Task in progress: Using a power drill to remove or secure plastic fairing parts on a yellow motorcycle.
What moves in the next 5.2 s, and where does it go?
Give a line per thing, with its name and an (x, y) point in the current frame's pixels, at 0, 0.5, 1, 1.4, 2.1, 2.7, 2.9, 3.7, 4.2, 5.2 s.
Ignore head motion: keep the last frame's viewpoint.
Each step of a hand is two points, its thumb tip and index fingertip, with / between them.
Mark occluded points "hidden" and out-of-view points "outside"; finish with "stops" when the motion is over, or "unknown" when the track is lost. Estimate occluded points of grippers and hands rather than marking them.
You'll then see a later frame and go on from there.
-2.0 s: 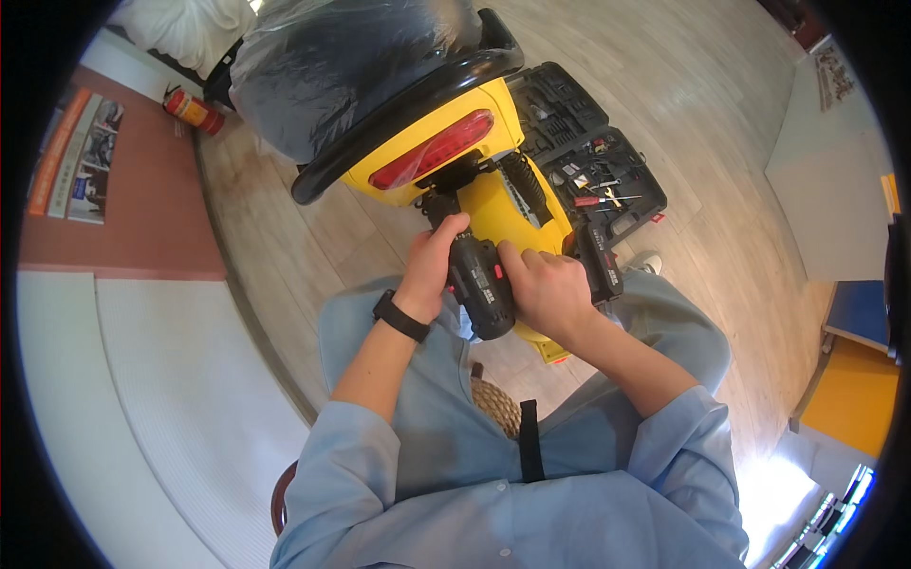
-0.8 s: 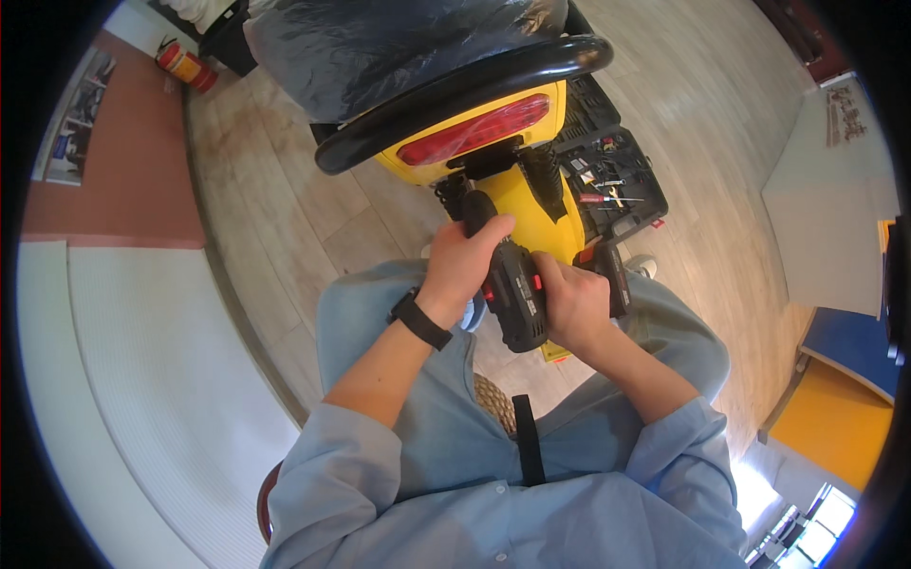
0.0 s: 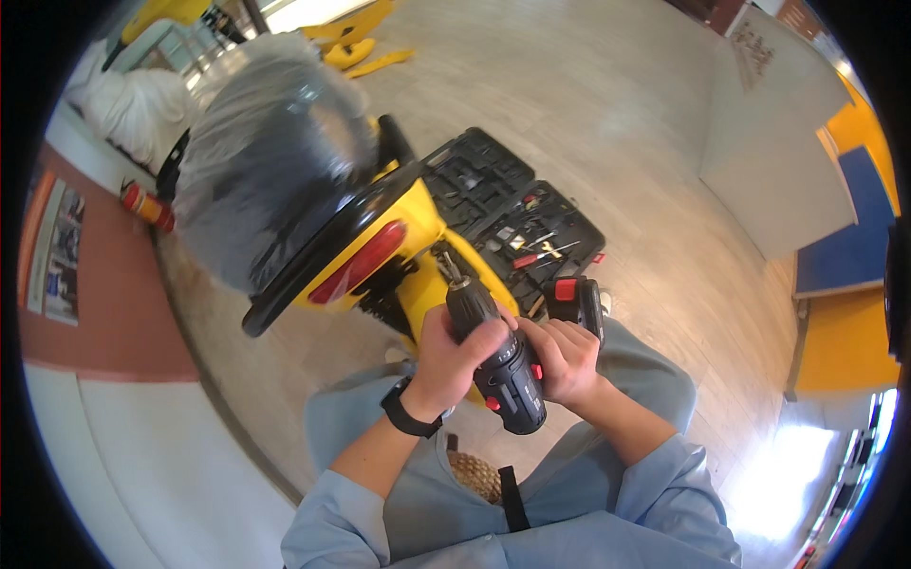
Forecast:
black cordless power drill: (503, 373) (636, 265) (670, 248) (647, 274) (643, 261) (575, 320) (573, 301) (559, 357) (564, 342) (592, 328)
short dark driver bit: (441, 257) (607, 159) (662, 182) hidden hidden (542, 245) (566, 266) (593, 285) (592, 291) (606, 326)
left hand: (499, 327)/(508, 322) (517, 279)/(545, 293) (530, 245)/(528, 242) (466, 214)/(470, 218) (528, 184)/(541, 204) (593, 279)/(582, 272) (595, 299)/(585, 288) (590, 344)/(586, 325) (595, 340)/(588, 328) (588, 356)/(586, 333)
right hand: (522, 353)/(519, 321) (612, 276)/(631, 250) (657, 263)/(677, 246) (638, 288)/(656, 267) (630, 274)/(651, 248) (592, 322)/(587, 280) (609, 288)/(599, 256) (557, 309)/(572, 301) (557, 314)/(572, 301) (571, 323)/(587, 314)

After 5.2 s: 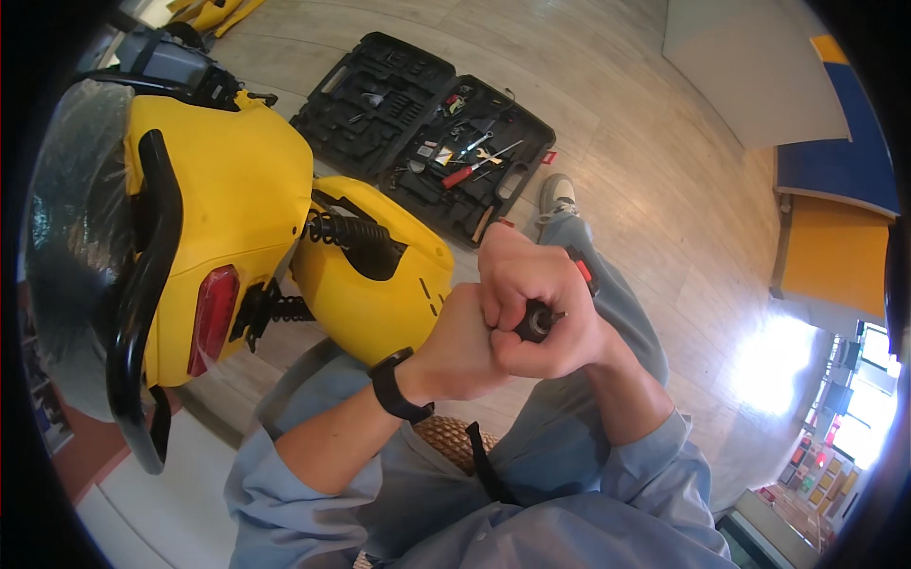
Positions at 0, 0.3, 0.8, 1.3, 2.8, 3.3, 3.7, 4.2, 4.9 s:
black cordless power drill: (538, 321) (519, 332) (523, 304) (514, 304) (511, 348) (512, 350) (509, 349) (507, 331) (507, 349)
short dark driver bit: (558, 316) (554, 289) (541, 284) (536, 295) (529, 326) (532, 311) (528, 315) (524, 318) (526, 324)
left hand: (537, 353)/(532, 316) (539, 372)/(537, 344) (540, 346)/(531, 316) (527, 324)/(523, 299) (531, 389)/(531, 362) (527, 384)/(530, 365) (528, 374)/(522, 360) (522, 371)/(524, 347) (522, 379)/(519, 364)
right hand: (504, 327)/(525, 317) (514, 336)/(502, 297) (491, 312)/(506, 296) (473, 309)/(505, 284) (491, 377)/(502, 317) (514, 330)/(522, 308) (507, 320)/(513, 298) (497, 356)/(503, 316) (520, 318)/(528, 295)

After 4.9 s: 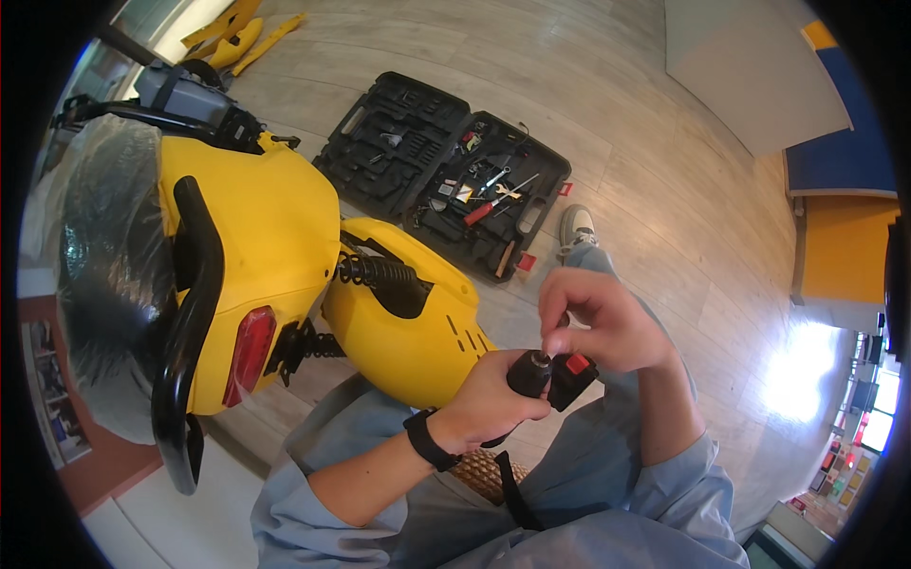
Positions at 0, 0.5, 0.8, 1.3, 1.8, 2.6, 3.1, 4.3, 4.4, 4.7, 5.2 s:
black cordless power drill: (532, 380) (528, 376) (518, 370) (532, 376) (519, 375) (534, 333) (532, 314) (509, 261) (505, 261) (498, 260) (492, 271)
short dark driver bit: (549, 356) (570, 274) (551, 250) hidden hidden (546, 178) hidden hidden hidden (533, 167) (533, 167)
left hand: (547, 408)/(544, 394) (548, 399)/(543, 378) (539, 395)/(533, 375) (550, 396)/(546, 382) (537, 399)/(532, 382) (529, 375)/(517, 360) (528, 353)/(516, 339) (508, 306)/(493, 294) (508, 304)/(492, 291) (505, 300)/(489, 288) (502, 321)/(483, 308)
right hand: (543, 351)/(550, 328) (575, 242)/(577, 254) (560, 240)/(551, 222) (630, 186)/(619, 186) (567, 143)/(569, 150) (551, 191)/(552, 186) (546, 182)/(546, 177) (527, 158)/(525, 157) (514, 154)/(513, 152) (390, 165)/(389, 166) (366, 173)/(367, 173)

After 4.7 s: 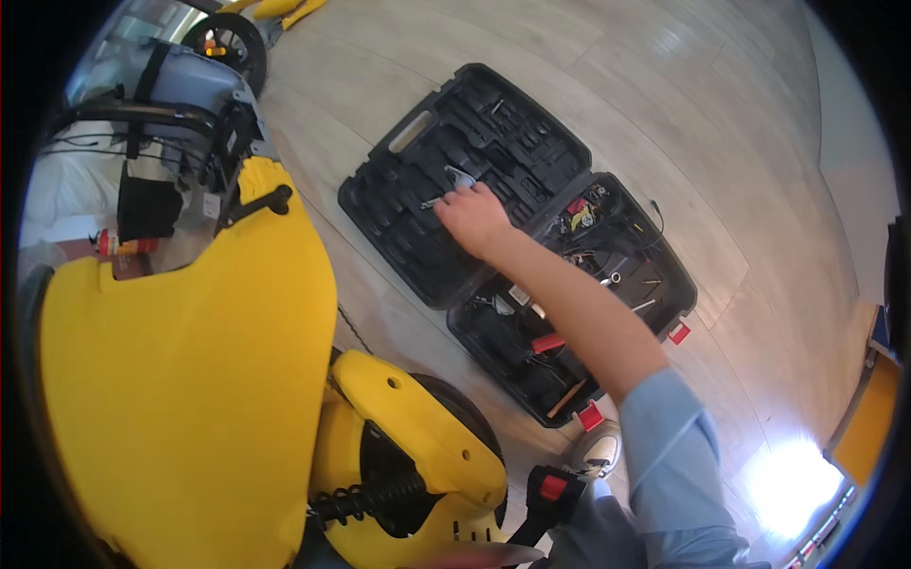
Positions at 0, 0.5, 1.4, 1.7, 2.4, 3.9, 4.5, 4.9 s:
black cordless power drill: (535, 526) (527, 511) (526, 542) (525, 551) outside outside outside outside
silver socket bit: (430, 203) (433, 207) (448, 222) (481, 298) hidden outside outside outside
right hand: (453, 218)/(451, 216) (421, 209)/(422, 208) (467, 202)/(440, 200) (508, 253)/(476, 245) outside outside outside outside

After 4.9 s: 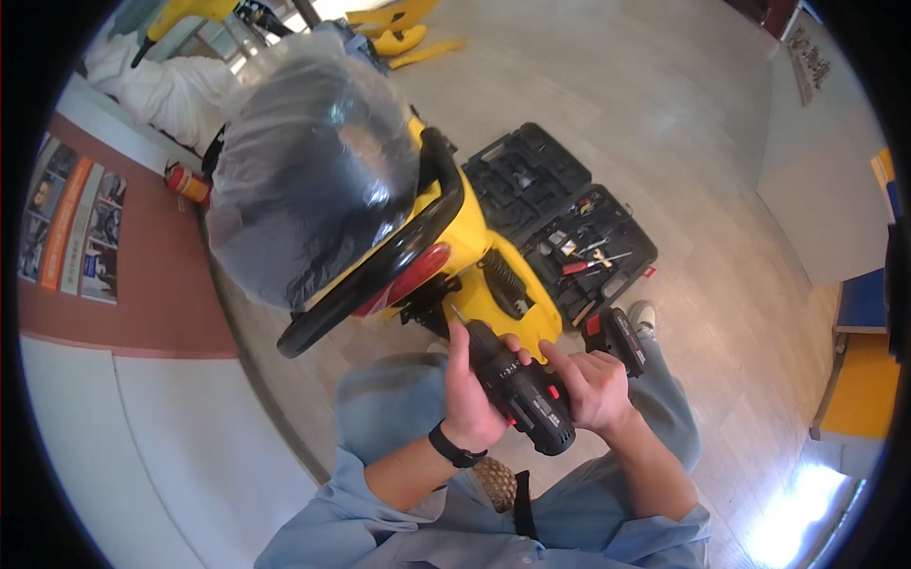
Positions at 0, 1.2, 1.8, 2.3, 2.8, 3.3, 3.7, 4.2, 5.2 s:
black cordless power drill: (524, 395) (479, 392) stops
silver socket bit: (458, 314) hidden hidden (428, 314) stops
left hand: (445, 324)/(490, 327) (441, 322)/(446, 323) (447, 320)/(446, 322) (434, 319)/(444, 318) (447, 320)/(446, 314) (437, 313)/(440, 314) (438, 316)/(439, 317) stops
right hand: (553, 384)/(545, 346) (505, 386)/(493, 355) (511, 379)/(495, 352) (504, 390)/(492, 357) (509, 379)/(495, 357) (507, 379)/(496, 363) stops

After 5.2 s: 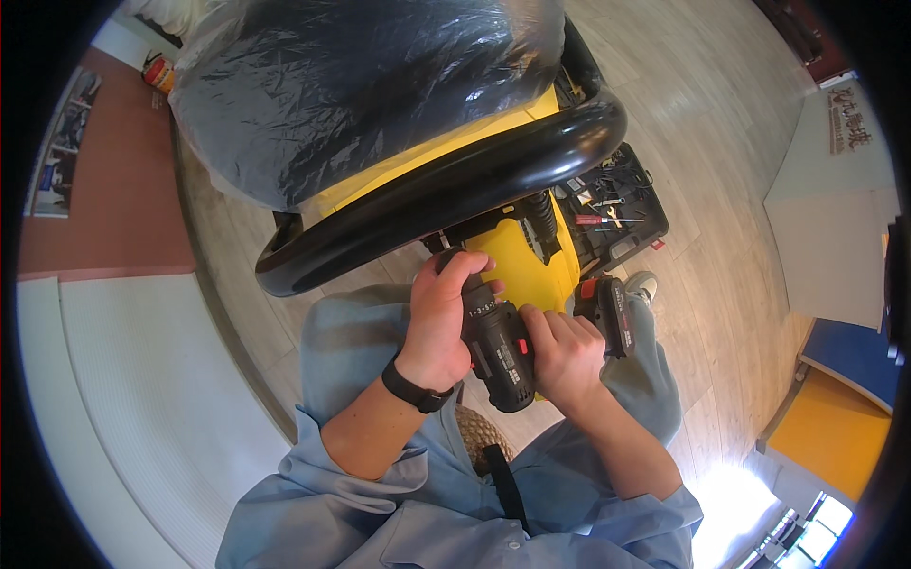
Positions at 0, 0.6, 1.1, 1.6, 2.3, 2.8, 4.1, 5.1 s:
black cordless power drill: (498, 347) (498, 348) (499, 349) (501, 348) (502, 349) (504, 342) (543, 330) (544, 333)
silver socket bit: (444, 242) (442, 243) (444, 243) (445, 243) (447, 244) (447, 245) (498, 223) (502, 223)
left hand: (476, 254)/(473, 254) (476, 254)/(471, 254) (476, 254)/(473, 254) (479, 255)/(474, 253) (482, 255)/(477, 253) (436, 251)/(471, 257) (462, 225)/(475, 236) (468, 225)/(480, 235)
right hand: (529, 336)/(525, 317) (528, 336)/(524, 317) (530, 336)/(525, 318) (532, 335)/(527, 317) (531, 335)/(528, 317) (542, 335)/(536, 309) (569, 327)/(570, 299) (576, 326)/(576, 302)

